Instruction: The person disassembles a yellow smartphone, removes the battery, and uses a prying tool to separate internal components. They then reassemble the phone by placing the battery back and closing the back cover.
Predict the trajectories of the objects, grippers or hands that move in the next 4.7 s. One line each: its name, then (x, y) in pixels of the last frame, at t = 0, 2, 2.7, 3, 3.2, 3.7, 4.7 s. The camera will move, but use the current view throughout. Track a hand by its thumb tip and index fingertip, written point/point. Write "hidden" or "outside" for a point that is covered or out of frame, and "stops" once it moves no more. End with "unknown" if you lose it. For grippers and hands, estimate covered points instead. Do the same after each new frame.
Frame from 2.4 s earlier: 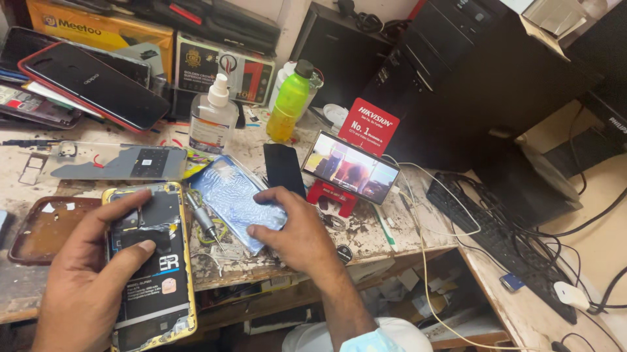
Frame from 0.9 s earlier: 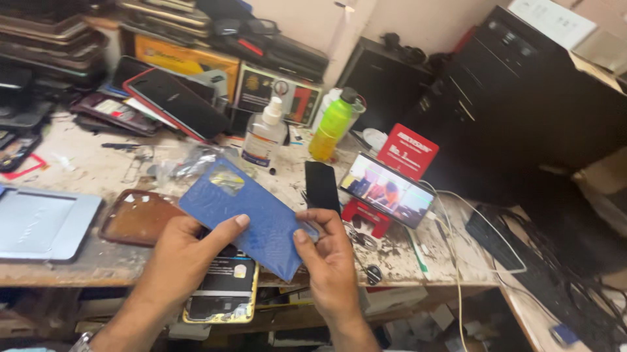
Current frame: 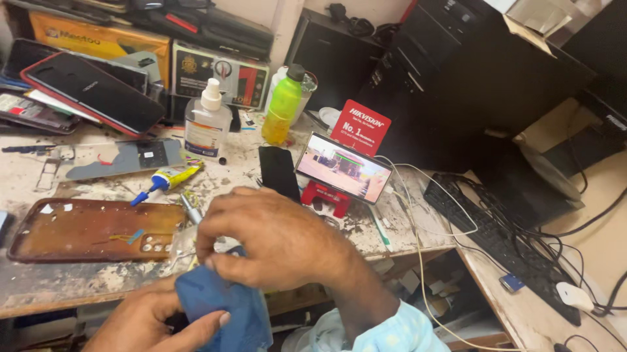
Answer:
yellow smartphone body: hidden (155, 273) (215, 277) (215, 277) (216, 277) (221, 293) (190, 320)
yellow back cover with blue inner side: (225, 311) hidden (217, 274) (216, 276) (217, 277) (222, 293) (191, 319)
clear plastic sleeve: (216, 284) (41, 219) stops
left hand: (219, 322)/(224, 303) (150, 252)/(86, 187) (176, 282)/(172, 236) (186, 285)/(168, 230) (183, 283)/(174, 233) (171, 293)/(175, 241) (147, 319)/(157, 265)

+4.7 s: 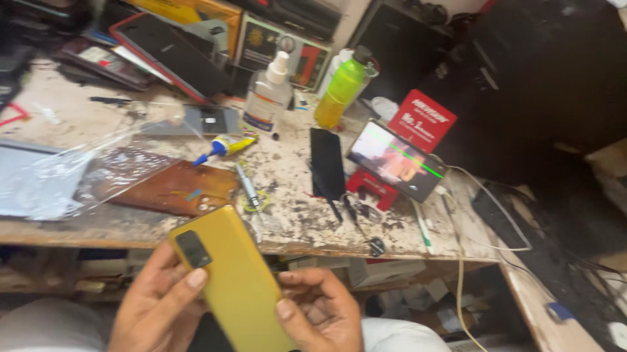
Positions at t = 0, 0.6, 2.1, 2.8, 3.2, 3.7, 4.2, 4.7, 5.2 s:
yellow smartphone body: (233, 284) (235, 290) (230, 260) (197, 260) (170, 255) (210, 272) (239, 286) (240, 294) (243, 293)
yellow back cover with blue inner side: (234, 284) (236, 290) (232, 260) (202, 257) (275, 205) (291, 194) stops
left hand: (198, 275)/(210, 227) (199, 280)/(215, 233) (206, 264)/(202, 217) (140, 260)/(205, 213) (103, 249)/(189, 209) (220, 271)/(230, 226) (245, 279)/(259, 251) (247, 292)/(263, 253) (253, 298)/(257, 258)
right hand: (284, 305)/(289, 278) (270, 307)/(278, 272) (237, 321)/(280, 260) (234, 301)/(244, 259) (267, 264)/(303, 215) (278, 225)/(303, 199) (289, 256)/(282, 240) (289, 243)/(283, 227) (280, 236)/(279, 229)

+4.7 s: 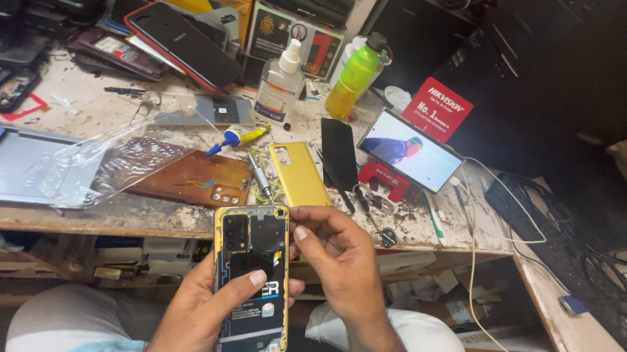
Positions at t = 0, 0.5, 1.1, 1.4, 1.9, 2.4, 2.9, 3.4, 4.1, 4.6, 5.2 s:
yellow smartphone body: (252, 281) (255, 281) (248, 276) (248, 278) (255, 281) (246, 276) (244, 272) (248, 274) (264, 224) stops
left hand: (258, 279)/(274, 241) (264, 285)/(267, 247) (250, 286)/(241, 258) (254, 287)/(246, 257) (264, 285)/(266, 248) (253, 285)/(246, 256) (252, 285)/(241, 252) (257, 282)/(248, 249) (272, 223)/(283, 200) (263, 234)/(266, 204) (268, 232)/(273, 207)
right hand: (300, 232)/(293, 216) (291, 225)/(290, 218) (281, 229)/(287, 227) (287, 230)/(288, 227) (285, 228)/(287, 222) (284, 231)/(285, 226) (279, 251)/(281, 230) (284, 242)/(289, 229) (342, 205)/(340, 212) (292, 178)/(299, 161) (297, 174)/(307, 169)

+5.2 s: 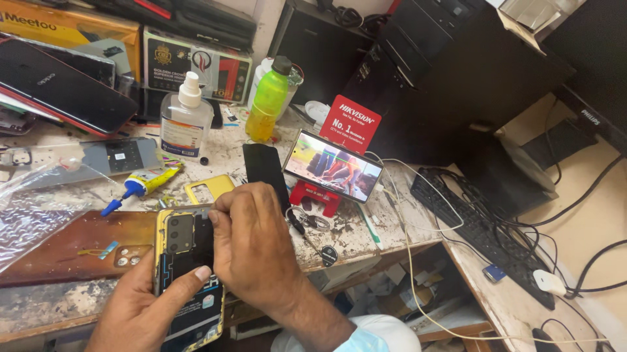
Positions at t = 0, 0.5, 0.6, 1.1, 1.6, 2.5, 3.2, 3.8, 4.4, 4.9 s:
yellow smartphone body: (189, 278) (193, 279) (193, 279) (193, 278) (193, 275) (173, 265) (168, 260) (166, 262) stops
left hand: (198, 279)/(201, 248) (202, 279)/(205, 245) (201, 279)/(206, 246) (203, 279)/(207, 243) (202, 276)/(205, 242) (176, 251)/(195, 218) (175, 246)/(183, 212) (175, 252)/(179, 217) (170, 252)/(176, 214) (172, 248)/(173, 213)
right hand: (214, 215)/(224, 207) (227, 217)/(233, 217) (238, 220)/(242, 224) (276, 232)/(271, 240) (273, 230)/(270, 239) (265, 226)/(264, 233) (215, 283)/(226, 274) (226, 274)/(226, 276) (224, 302)/(217, 286) (233, 300)/(225, 284)

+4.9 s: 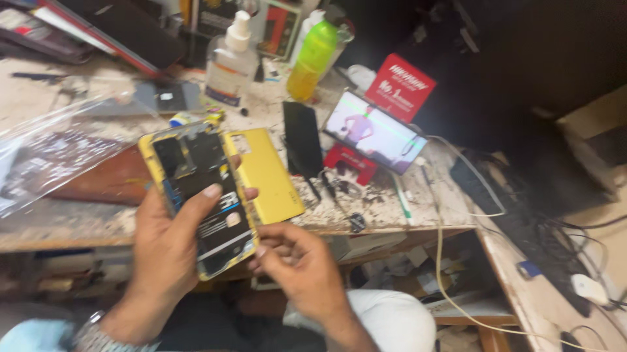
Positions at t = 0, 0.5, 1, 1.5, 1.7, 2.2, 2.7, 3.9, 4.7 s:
left hand: (212, 188)/(215, 156) (212, 190)/(214, 160) (214, 191)/(213, 170) (217, 191)/(215, 169) (217, 191)/(216, 168) (219, 191)/(221, 169) (219, 193)/(218, 169) (215, 184)/(218, 151) (216, 189)/(218, 162)
right hand: (261, 249)/(255, 234) (259, 246)/(254, 238) (258, 242)/(256, 236) (263, 237)/(259, 229) (260, 240)/(258, 233) (262, 238)/(260, 230) (262, 238)/(262, 233) (287, 234)/(284, 237) (258, 241)/(264, 234)

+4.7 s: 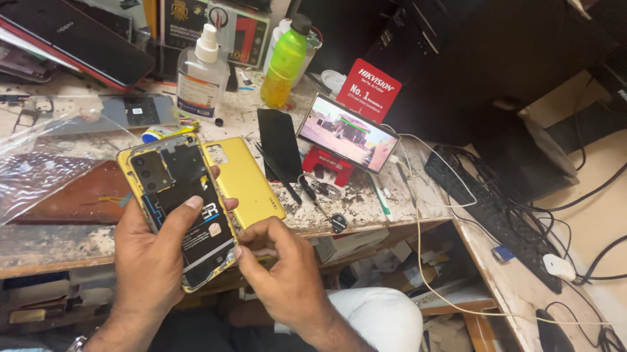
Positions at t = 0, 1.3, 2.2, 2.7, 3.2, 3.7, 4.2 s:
left hand: (192, 201)/(194, 173) (195, 201)/(193, 182) (198, 200)/(198, 173) (193, 198)/(191, 175) (200, 203)/(196, 183) (205, 206)/(206, 186) (199, 202)/(196, 181)
right hand: (240, 250)/(246, 242) (240, 248)/(244, 239) (284, 225)/(282, 232) (241, 248)/(240, 240) (243, 243)/(249, 238) (249, 241)/(252, 237) (272, 218)/(273, 224)

